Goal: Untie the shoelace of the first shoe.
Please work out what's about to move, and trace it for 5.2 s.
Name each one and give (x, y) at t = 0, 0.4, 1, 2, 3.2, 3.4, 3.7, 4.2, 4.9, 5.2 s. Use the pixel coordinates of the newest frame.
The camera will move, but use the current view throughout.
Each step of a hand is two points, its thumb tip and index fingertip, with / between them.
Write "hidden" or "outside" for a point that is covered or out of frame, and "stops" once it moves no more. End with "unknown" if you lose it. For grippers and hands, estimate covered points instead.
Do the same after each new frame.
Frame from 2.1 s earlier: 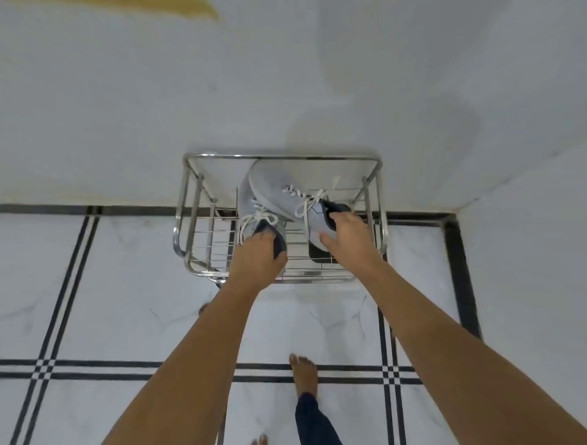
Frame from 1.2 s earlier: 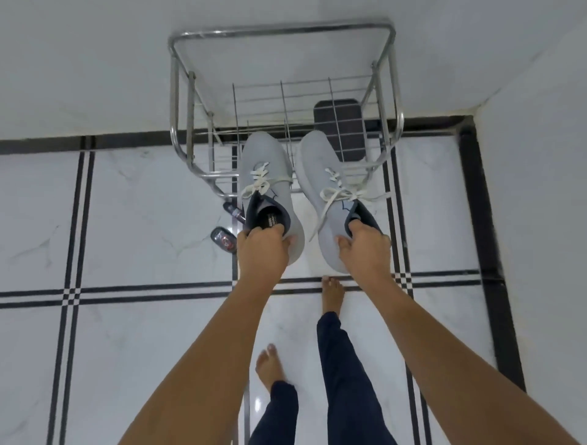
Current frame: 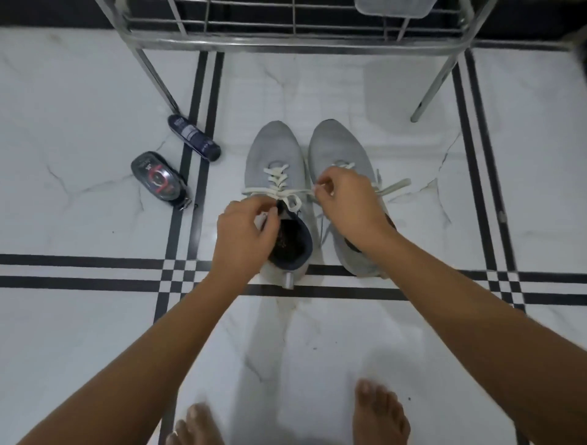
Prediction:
grey sneaker: (280, 202) (280, 208) (278, 208) (277, 212) (273, 212) (271, 210) (276, 213) (275, 214) (278, 213) (281, 215)
white shoelace: (280, 191) (278, 191) (281, 185) (276, 187) (265, 177) (266, 179) (273, 190) (272, 192) (271, 195) (275, 186)
left hand: (275, 206)/(276, 200) (281, 208)/(267, 195) (277, 195)/(275, 189) (259, 186)/(249, 177) (256, 206)/(258, 204) (252, 204)/(253, 205) (256, 205)/(257, 206) (256, 205)/(257, 204) (259, 206)/(260, 205) (267, 204)/(266, 204)
right hand: (317, 181)/(317, 180) (286, 195)/(287, 195) (295, 178)/(291, 178) (283, 195)/(281, 188) (271, 194)/(271, 169) (288, 194)/(286, 192) (270, 205)/(262, 185) (279, 153)/(291, 160) (274, 175)/(284, 189) (265, 207)/(276, 191)

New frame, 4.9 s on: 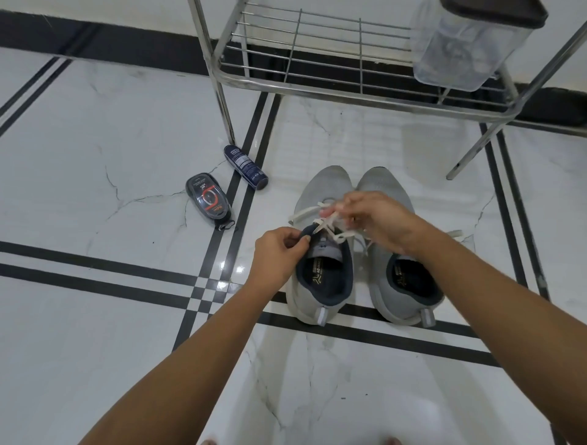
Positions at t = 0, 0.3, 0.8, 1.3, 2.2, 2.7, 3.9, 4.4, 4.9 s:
white shoelace: (327, 224) (325, 218) (332, 220) (327, 219) (331, 214) (334, 212) (324, 215) (331, 216) (331, 219)
left hand: (306, 235)/(305, 235) (315, 234)/(312, 234) (321, 233)/(315, 213) (293, 215)/(296, 217) (333, 224)/(340, 230) (336, 231)/(313, 194) (287, 227)/(287, 221) (290, 202)/(294, 208) (283, 181)/(287, 187)
right hand: (332, 206)/(343, 219) (313, 236)/(325, 222) (357, 223)/(381, 208) (351, 237)/(351, 244) (346, 235)/(349, 241) (349, 233)/(352, 239) (344, 232)/(355, 242) (356, 231)/(360, 244) (350, 233)/(356, 245)

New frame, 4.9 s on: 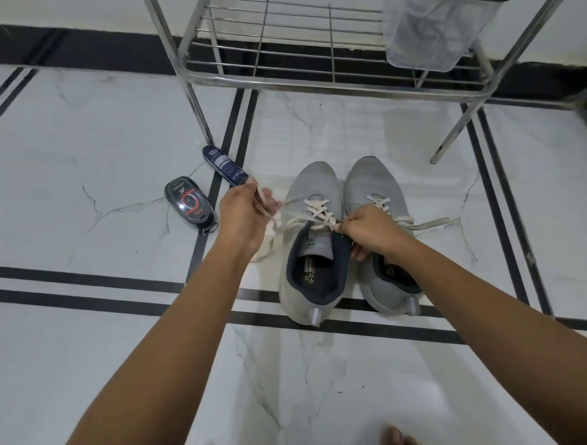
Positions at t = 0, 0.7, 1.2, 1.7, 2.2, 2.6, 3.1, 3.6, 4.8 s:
grey sneaker: (315, 242) (308, 246) (310, 244) (310, 246) (312, 246) (310, 247) (306, 244) (306, 248) (304, 249)
white shoelace: (314, 214) (311, 213) (317, 214) (315, 214) (317, 216) (319, 218) (311, 213) (299, 214) (311, 216)
left hand: (261, 178)/(266, 184) (298, 211)/(277, 192) (289, 222)/(289, 221) (292, 225)/(292, 225) (292, 224)/(292, 227) (292, 226)/(290, 225) (279, 221)/(278, 219) (289, 223)/(287, 224) (285, 221)/(284, 221)
right hand: (335, 226)/(342, 238) (313, 224)/(322, 214) (348, 206)/(343, 196) (331, 179)/(340, 189) (323, 178)/(333, 186) (352, 186)/(355, 194) (341, 221)/(333, 215) (300, 215)/(299, 204) (308, 183)/(324, 188)

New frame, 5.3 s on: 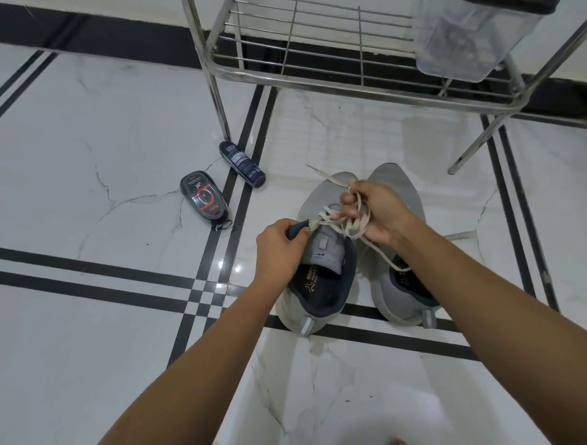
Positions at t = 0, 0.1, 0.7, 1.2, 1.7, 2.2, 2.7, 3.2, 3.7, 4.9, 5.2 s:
white shoelace: (338, 220) (338, 221) (341, 213) (324, 220) (325, 221) (337, 224) (328, 217) (310, 219) (313, 218) (315, 223) (332, 221)
left hand: (306, 223)/(303, 223) (303, 222)/(300, 222) (305, 196)/(300, 200) (289, 188)/(293, 194) (284, 199)/(273, 185) (327, 218)/(324, 212) (317, 231)/(310, 230) (304, 223)/(305, 220) (304, 219)/(305, 214) (304, 224)/(305, 218) (303, 223)/(305, 220)
right hand: (346, 182)/(351, 188) (354, 170)/(361, 182) (360, 232)/(366, 241) (349, 240)/(355, 246) (345, 241)/(354, 244) (344, 238)/(352, 241) (346, 229)/(347, 235) (319, 217)/(319, 203) (325, 228)/(324, 221) (323, 216)/(323, 217) (339, 184)/(351, 188)

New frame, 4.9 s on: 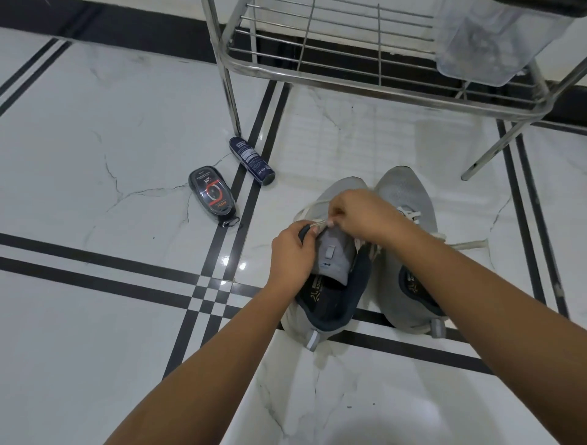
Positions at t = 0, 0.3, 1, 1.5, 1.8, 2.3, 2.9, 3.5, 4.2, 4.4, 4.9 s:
white shoelace: (324, 224) (342, 223) (354, 224) (351, 216) (331, 213) (329, 213) (325, 214) (319, 213) (344, 227) (333, 216) (331, 215)
left hand: (313, 225)/(314, 219) (312, 224)/(314, 221) (310, 222)/(311, 219) (329, 208)/(330, 206) (299, 196)/(299, 187) (271, 189)/(262, 191) (295, 199)/(284, 181) (269, 209)/(259, 211) (349, 219)/(345, 226) (314, 216)/(312, 209) (310, 205)/(305, 204)
right hand: (333, 217)/(333, 219) (351, 186)/(364, 190) (377, 194)/(388, 197) (357, 233)/(368, 239) (349, 231)/(362, 239) (363, 235)/(372, 238) (355, 236)/(360, 240) (359, 236)/(370, 238) (368, 201)/(369, 212) (336, 223)/(339, 222) (340, 222)/(339, 218)

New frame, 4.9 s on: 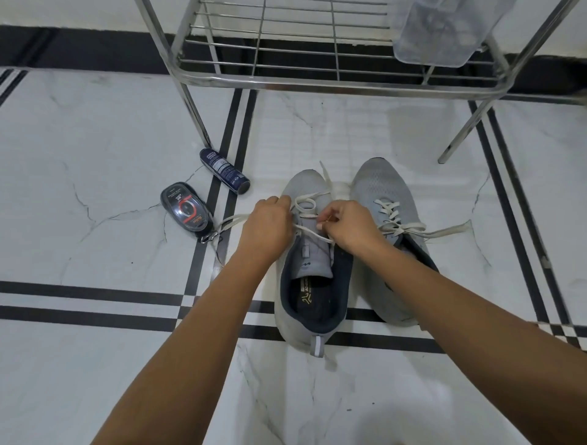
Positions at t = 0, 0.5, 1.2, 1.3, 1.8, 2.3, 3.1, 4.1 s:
white shoelace: (308, 217) (322, 221) (315, 217) (302, 210) (304, 208) (315, 222) (311, 212) (323, 209)
left hand: (286, 209)/(281, 209) (317, 209)/(311, 205) (298, 215)/(295, 207) (275, 191)/(267, 193) (288, 194)/(283, 199) (306, 217)/(298, 216) (315, 210)/(298, 200) (292, 198)/(300, 191)
right hand: (318, 223)/(317, 219) (328, 226)/(330, 229) (331, 219)/(332, 224) (333, 221)/(332, 225) (328, 216)/(329, 219) (321, 221)/(325, 234) (327, 221)/(332, 229) (350, 171)/(352, 184)

